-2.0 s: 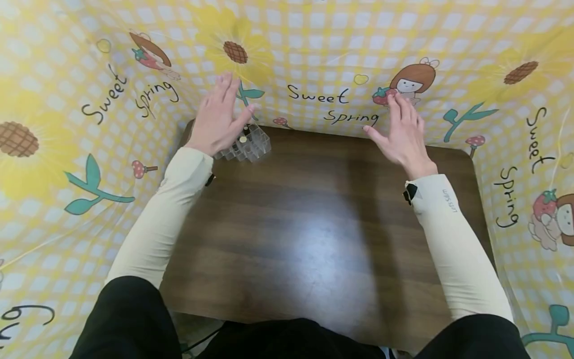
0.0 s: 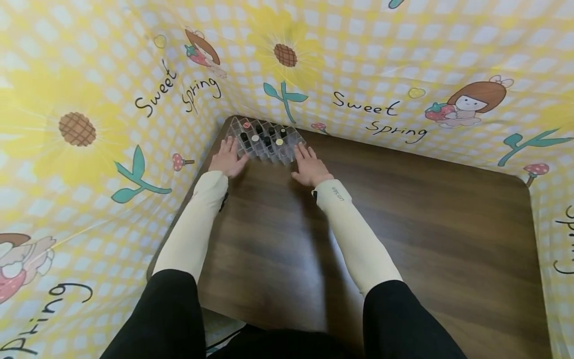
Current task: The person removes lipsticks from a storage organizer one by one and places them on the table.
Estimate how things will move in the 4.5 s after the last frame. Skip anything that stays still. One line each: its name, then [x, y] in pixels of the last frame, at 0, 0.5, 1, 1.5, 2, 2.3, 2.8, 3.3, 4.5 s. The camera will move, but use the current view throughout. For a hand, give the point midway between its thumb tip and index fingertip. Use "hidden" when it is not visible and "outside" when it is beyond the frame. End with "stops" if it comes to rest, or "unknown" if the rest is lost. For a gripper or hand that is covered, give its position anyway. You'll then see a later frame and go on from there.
clear plastic lipstick organizer: [266, 141] [266, 141] [266, 141] [266, 141] [266, 142] [267, 142] [270, 147] [272, 152] [284, 162]
lipstick with a shiny round cap: [279, 142] [279, 142] [279, 142] [279, 142] [280, 144] [281, 144] [283, 147] [286, 151] [300, 164]
left hand: [233, 146] [237, 148] [237, 149] [239, 150] [239, 151] [239, 151] [240, 154] [243, 157] [254, 156]
right hand: [284, 160] [282, 162] [280, 162] [281, 162] [282, 162] [283, 163] [287, 165] [291, 167] [301, 177]

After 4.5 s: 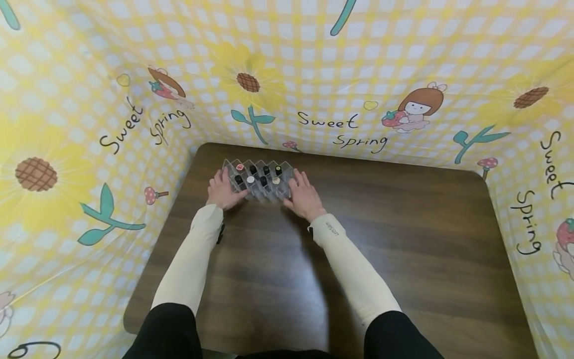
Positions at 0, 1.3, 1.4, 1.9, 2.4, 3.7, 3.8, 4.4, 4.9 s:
clear plastic lipstick organizer: [260, 181] [273, 187] [275, 187] [279, 189] [283, 191] [301, 193] [302, 193] [311, 195] [317, 197]
lipstick with a shiny round cap: [275, 181] [293, 188] [294, 188] [298, 190] [303, 192] [322, 194] [323, 195] [332, 197] [338, 198]
left hand: [228, 178] [245, 186] [246, 186] [251, 188] [256, 191] unknown
right hand: [278, 193] [289, 190] [290, 189] [296, 190] [301, 192] [318, 194] [319, 195] [328, 196] [334, 198]

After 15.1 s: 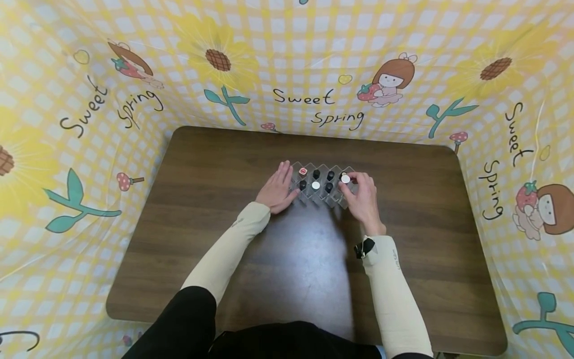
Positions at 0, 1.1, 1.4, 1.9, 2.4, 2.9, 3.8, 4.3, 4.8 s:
lipstick with a shiny round cap: [345, 179] [327, 184] [321, 187] [311, 193] [302, 202] [297, 209] [294, 213] stops
right hand: [333, 180] [315, 186] [308, 190] [298, 195] [290, 203] [286, 210] [283, 213] stops

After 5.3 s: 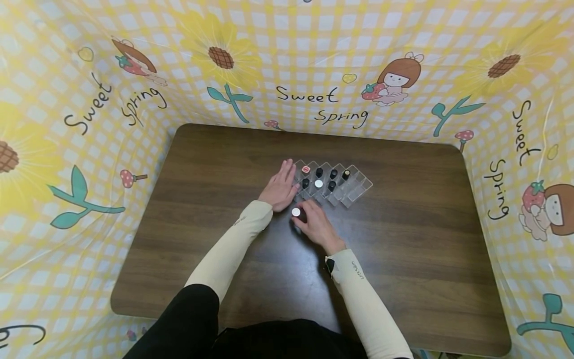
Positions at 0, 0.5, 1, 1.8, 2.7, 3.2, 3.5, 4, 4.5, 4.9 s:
right hand: [285, 213] [289, 209] [299, 199] [336, 170] [337, 173] stops

